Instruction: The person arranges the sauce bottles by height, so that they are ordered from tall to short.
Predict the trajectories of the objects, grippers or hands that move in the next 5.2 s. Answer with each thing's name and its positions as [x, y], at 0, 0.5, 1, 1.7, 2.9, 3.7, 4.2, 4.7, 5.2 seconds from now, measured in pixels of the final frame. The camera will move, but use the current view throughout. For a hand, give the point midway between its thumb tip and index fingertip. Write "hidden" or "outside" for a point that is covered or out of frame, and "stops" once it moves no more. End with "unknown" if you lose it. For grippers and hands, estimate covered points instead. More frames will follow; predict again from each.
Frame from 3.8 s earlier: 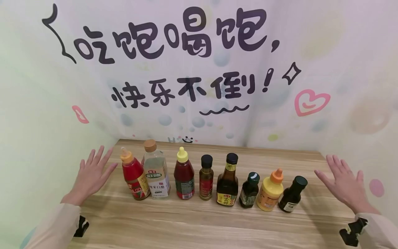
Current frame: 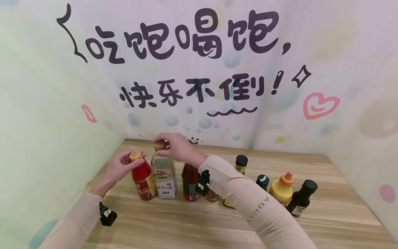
clear vinegar bottle with tan cap: [164, 172] [164, 172] [163, 172] [165, 171] [165, 166] [166, 150] [164, 147] [165, 147] [168, 145]
right hand: [154, 149] [153, 148] [156, 149] [156, 149] [156, 145] [160, 132] [159, 129] [159, 123] [170, 115]

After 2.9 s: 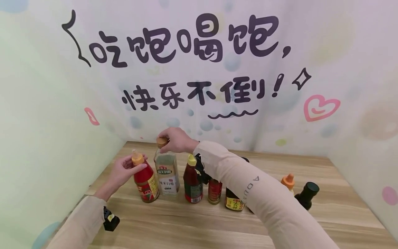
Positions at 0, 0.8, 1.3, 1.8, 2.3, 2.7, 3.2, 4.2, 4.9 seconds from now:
clear vinegar bottle with tan cap: [167, 168] [168, 152] [166, 148] [168, 147] [175, 143] stops
right hand: [158, 147] [162, 134] [161, 131] [161, 126] [172, 118] [185, 122] [207, 141] [237, 162] [237, 165]

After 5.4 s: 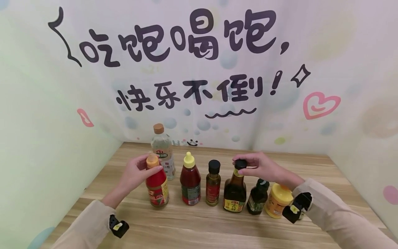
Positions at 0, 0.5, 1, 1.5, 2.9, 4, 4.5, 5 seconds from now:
red squeeze bottle with orange cap: [157, 183] [170, 173] [176, 167] [181, 161] [184, 155] [188, 151] stops
left hand: [160, 161] [174, 154] [179, 147] [187, 144] [188, 140] [187, 135] [185, 133] [191, 145]

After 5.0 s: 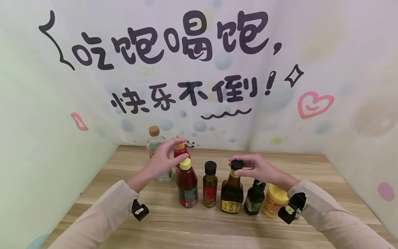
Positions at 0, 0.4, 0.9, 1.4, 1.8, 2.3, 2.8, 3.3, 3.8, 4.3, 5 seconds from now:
dark red squeeze bottle with yellow cap: [187, 184] [187, 184] [187, 184] [187, 184] [187, 183] [187, 183] [193, 178] [197, 171] [202, 164] [205, 161] [205, 160]
left hand: [187, 147] [190, 158] [190, 163] [190, 164] [189, 163] [190, 163] [195, 157] [201, 151] [205, 145] stops

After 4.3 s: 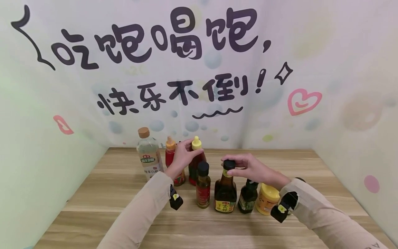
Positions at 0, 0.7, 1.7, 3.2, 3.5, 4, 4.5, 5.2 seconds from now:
dark soy sauce bottle with yellow label: [226, 190] [226, 190] [226, 190] [226, 190] [226, 189] [226, 190] [225, 179] [221, 167]
left hand: [200, 143] [199, 143] [194, 142] [206, 172] stops
right hand: [224, 166] [224, 166] [224, 166] [223, 167] [223, 167] [224, 168] [222, 157] [217, 146]

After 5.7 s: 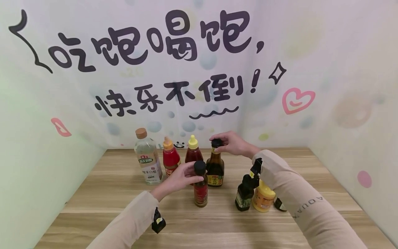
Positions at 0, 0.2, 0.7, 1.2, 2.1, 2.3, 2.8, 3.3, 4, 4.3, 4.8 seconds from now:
right hand: [211, 146] [210, 144] [210, 143] [211, 142] [233, 145] [241, 151] [261, 167] [264, 176] stops

